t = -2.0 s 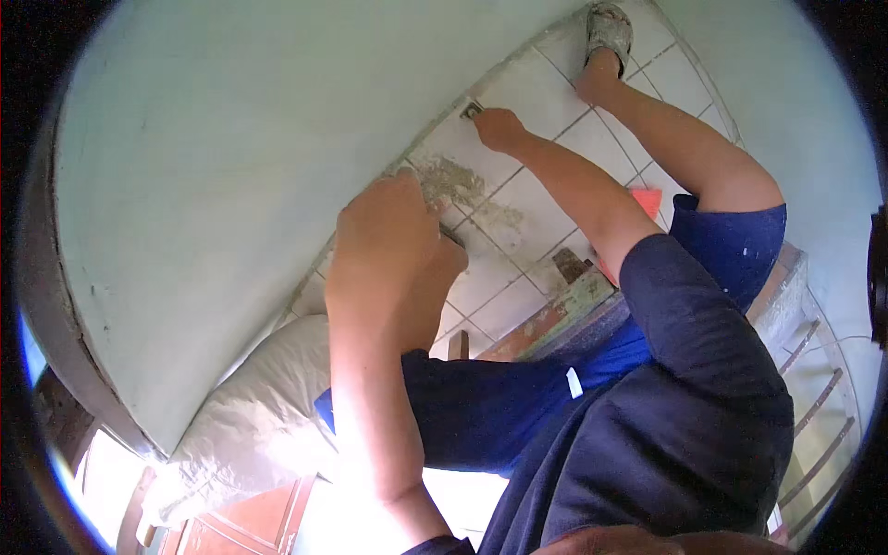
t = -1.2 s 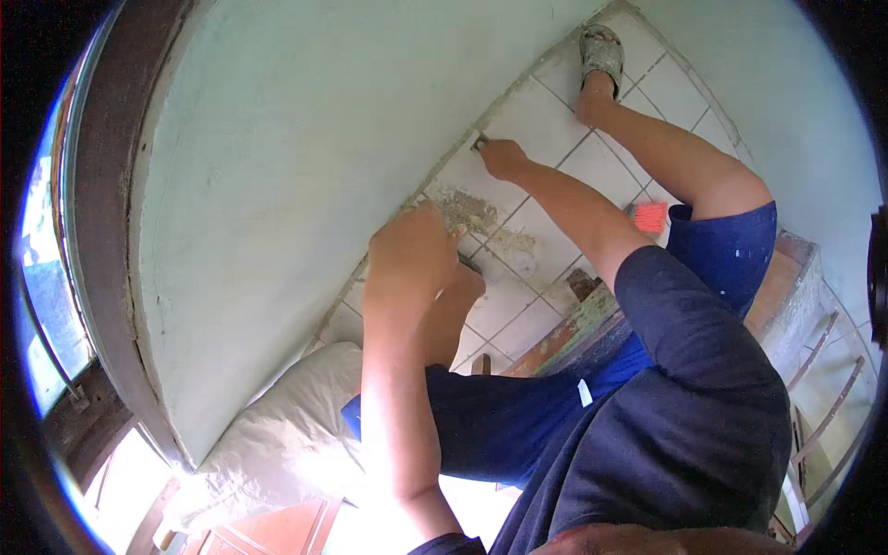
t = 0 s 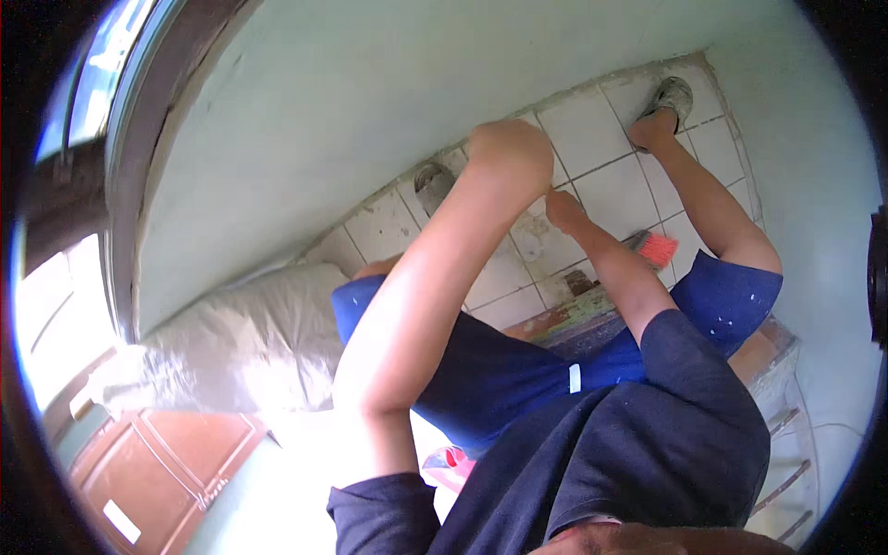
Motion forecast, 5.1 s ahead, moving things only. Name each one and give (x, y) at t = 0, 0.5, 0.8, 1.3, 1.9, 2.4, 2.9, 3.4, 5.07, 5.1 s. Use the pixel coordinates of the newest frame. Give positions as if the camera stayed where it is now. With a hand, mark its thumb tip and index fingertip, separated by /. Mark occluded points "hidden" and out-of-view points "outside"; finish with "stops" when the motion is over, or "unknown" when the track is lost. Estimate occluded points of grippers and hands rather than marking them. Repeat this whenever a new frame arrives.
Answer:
wooden-handled metal scraper: (555, 187) (556, 196) (538, 169) (546, 168) (529, 162) (523, 152) (513, 132) (538, 161) (577, 171) (575, 168)
left hand: (539, 170)/(518, 159) (562, 169)/(526, 162) (513, 153)/(480, 142) (508, 153)/(475, 146) (488, 143)/(452, 138) (476, 140)/(441, 140) (476, 145)/(441, 141) (487, 144)/(453, 139) (495, 149)/(461, 143) (498, 149)/(464, 142)
right hand: (551, 204)/(549, 198) (560, 211)/(561, 212) (541, 183)/(542, 185) (550, 183)/(552, 183) (531, 173)/(531, 169) (527, 166)/(526, 165) (520, 145)/(517, 141) (544, 176)/(544, 176) (578, 182)/(579, 181) (577, 181)/(578, 180)

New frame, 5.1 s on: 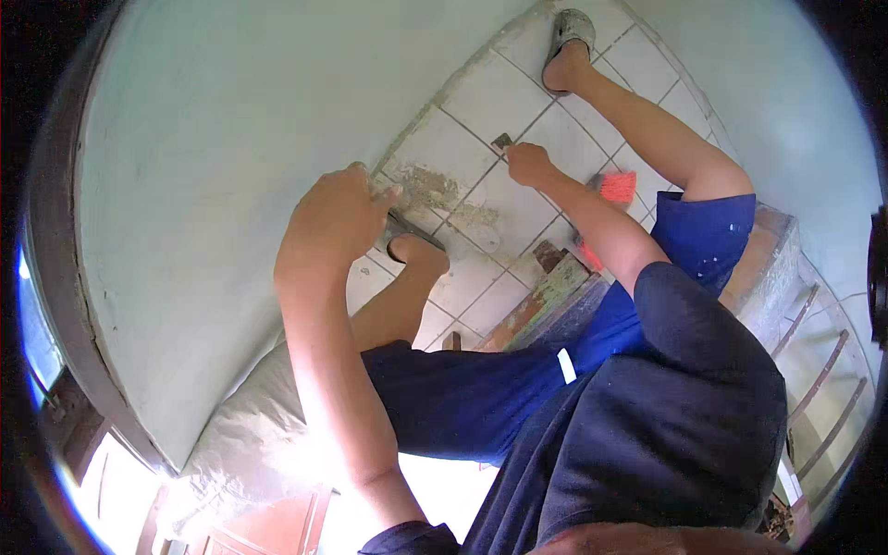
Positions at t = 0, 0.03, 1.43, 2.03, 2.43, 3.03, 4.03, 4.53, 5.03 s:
wooden-handled metal scraper: (505, 146) (502, 143) (455, 176) (427, 174) (412, 175) (383, 191) (358, 203) (344, 226) (345, 223)
red and grey broom head: (606, 201) (606, 201) (606, 201) (599, 208) (541, 190) (530, 139) (466, 207) (460, 231) (510, 149)
left hand: (390, 188)/(358, 194) (393, 187)/(360, 192) (432, 188)/(414, 178) (410, 199)/(391, 191) (395, 192)/(379, 179) (348, 218)/(353, 202) (349, 227)/(322, 223) (332, 244)/(313, 247) (336, 248)/(315, 238)
right hand: (511, 156)/(511, 154) (509, 155)/(510, 153) (525, 162)/(528, 158) (570, 179)/(573, 162) (549, 154)/(550, 131) (539, 155)/(549, 141) (483, 218)/(494, 189) (449, 250)/(452, 248) (513, 159)/(529, 144)

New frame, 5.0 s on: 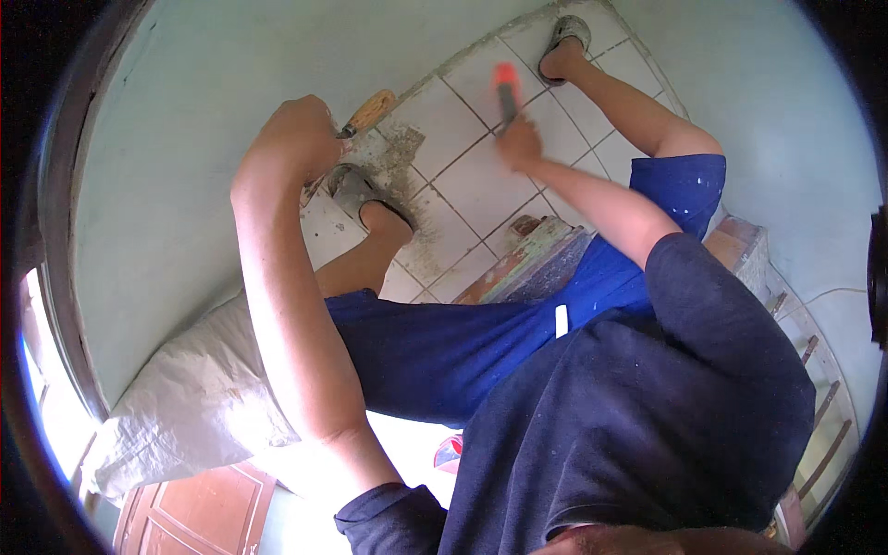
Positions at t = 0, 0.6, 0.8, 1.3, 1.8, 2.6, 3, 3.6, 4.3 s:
wooden-handled metal scraper: (352, 126) (352, 127) (349, 121) (323, 163) (315, 177) (323, 161) (318, 168) (330, 161) (330, 154)
red and grey broom head: (509, 105) (438, 201) (452, 154) (453, 109) (404, 154) (379, 198) (501, 94) (398, 154) (398, 189)
left hand: (338, 147)/(317, 138) (337, 142)/(315, 145) (335, 140)/(312, 139) (319, 181)/(294, 178) (308, 195)/(287, 194) (322, 185)/(295, 174) (312, 188)/(285, 178) (315, 181)/(297, 175) (317, 173)/(294, 165)
right hand: (504, 131)/(520, 121) (428, 243)/(430, 233) (453, 182)/(459, 175) (443, 133)/(446, 118) (414, 181)/(415, 170) (365, 217)/(365, 206) (496, 108)/(504, 101) (403, 184)/(412, 169) (405, 212)/(413, 207)

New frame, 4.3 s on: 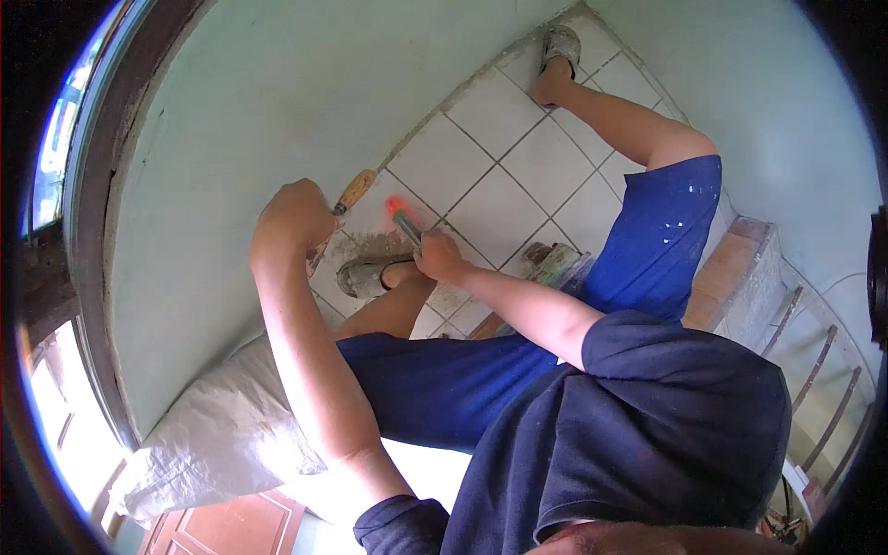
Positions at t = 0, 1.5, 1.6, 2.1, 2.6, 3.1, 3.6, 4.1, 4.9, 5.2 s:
wooden-handled metal scraper: (343, 205) (332, 221) (331, 222) (335, 217) (344, 202) (368, 196) (432, 149) (581, 80) (544, 65) (542, 60)
red and grey broom head: (411, 229) (504, 109) (483, 128) (438, 158) (432, 186) (472, 179) (515, 179) stops
left hand: (333, 224)/(310, 217) (322, 237)/(300, 232) (322, 239)/(299, 232) (323, 231)/(302, 225) (336, 218)/(313, 212) (364, 211)/(343, 217) (434, 164)/(417, 180) (583, 94)/(562, 103) (541, 80)/(524, 81) (539, 73)/(519, 74)
right hand: (420, 249)/(428, 244) (491, 121)/(491, 113) (468, 143)/(471, 137) (453, 178)/(453, 177) (420, 208)/(420, 205) (472, 182)/(468, 176) (473, 188)/(470, 185) (463, 112)/(468, 122) (589, 33)/(547, 38) (560, 27)/(543, 34)

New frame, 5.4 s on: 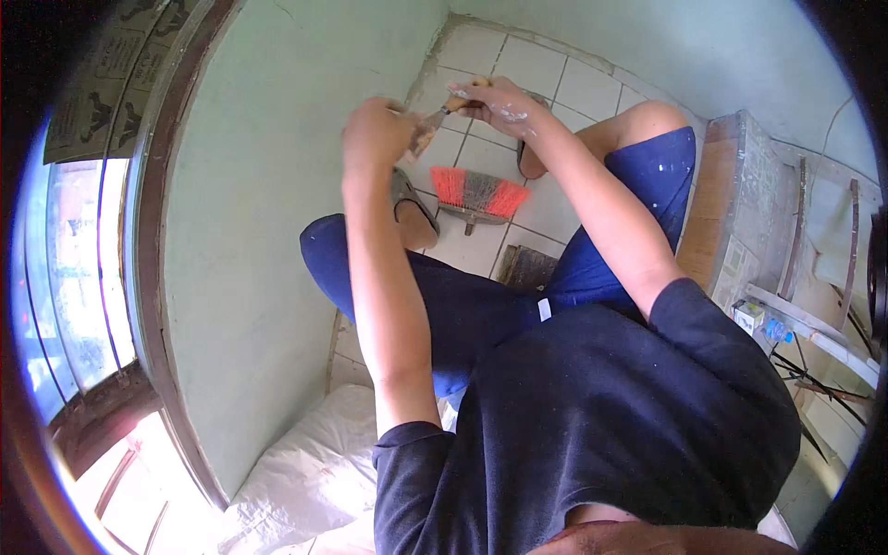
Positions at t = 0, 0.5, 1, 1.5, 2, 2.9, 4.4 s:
wooden-handled metal scraper: (441, 111) (479, 199) (493, 203) (510, 243) (513, 275) (466, 185) hidden
red and grey broom head: (477, 196) (477, 196) (477, 196) (477, 196) (477, 196) (477, 196) (592, 239)
low paint-stained wooden stool: (527, 271) (531, 268) (546, 327) stops
left hand: (418, 113)/(398, 115) (407, 279)/(411, 289) (342, 147)/(322, 152) (445, 123)/(428, 117) (461, 160)/(438, 151) (475, 178)/(461, 180) (472, 206)/(462, 195)
right hand: (453, 90)/(455, 94) (488, 216)/(491, 207) (502, 225)/(503, 219) (522, 260)/(526, 248) (518, 304)/(521, 298) (463, 200)/(464, 191) (586, 255)/(596, 250)

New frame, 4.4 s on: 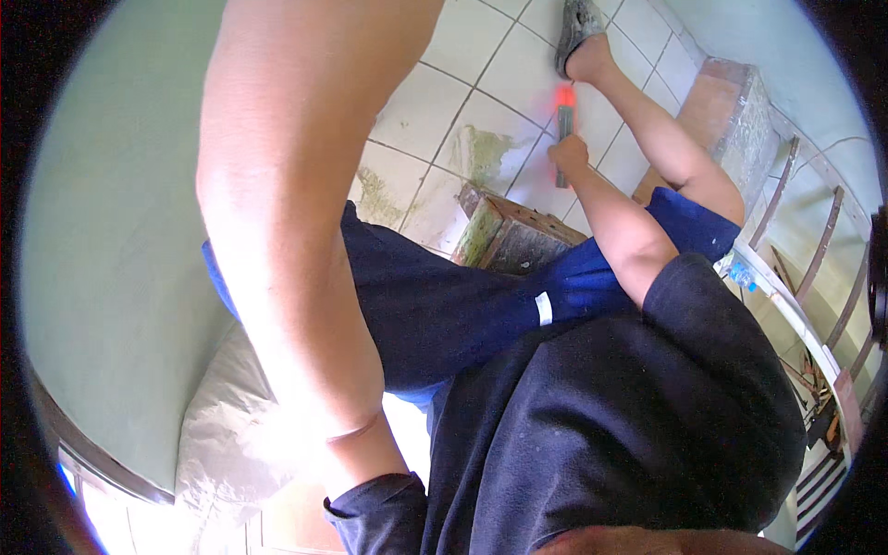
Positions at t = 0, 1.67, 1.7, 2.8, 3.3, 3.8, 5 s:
red and grey broom head: (565, 133) (497, 129) (479, 126) (417, 109) (597, 182) (429, 129) (477, 64)
right hand: (557, 151)/(570, 147) (493, 121)/(515, 109) (480, 114)/(505, 104) (433, 140)/(436, 137) (584, 151)/(587, 150) (423, 151)/(424, 154) (472, 81)/(474, 84)

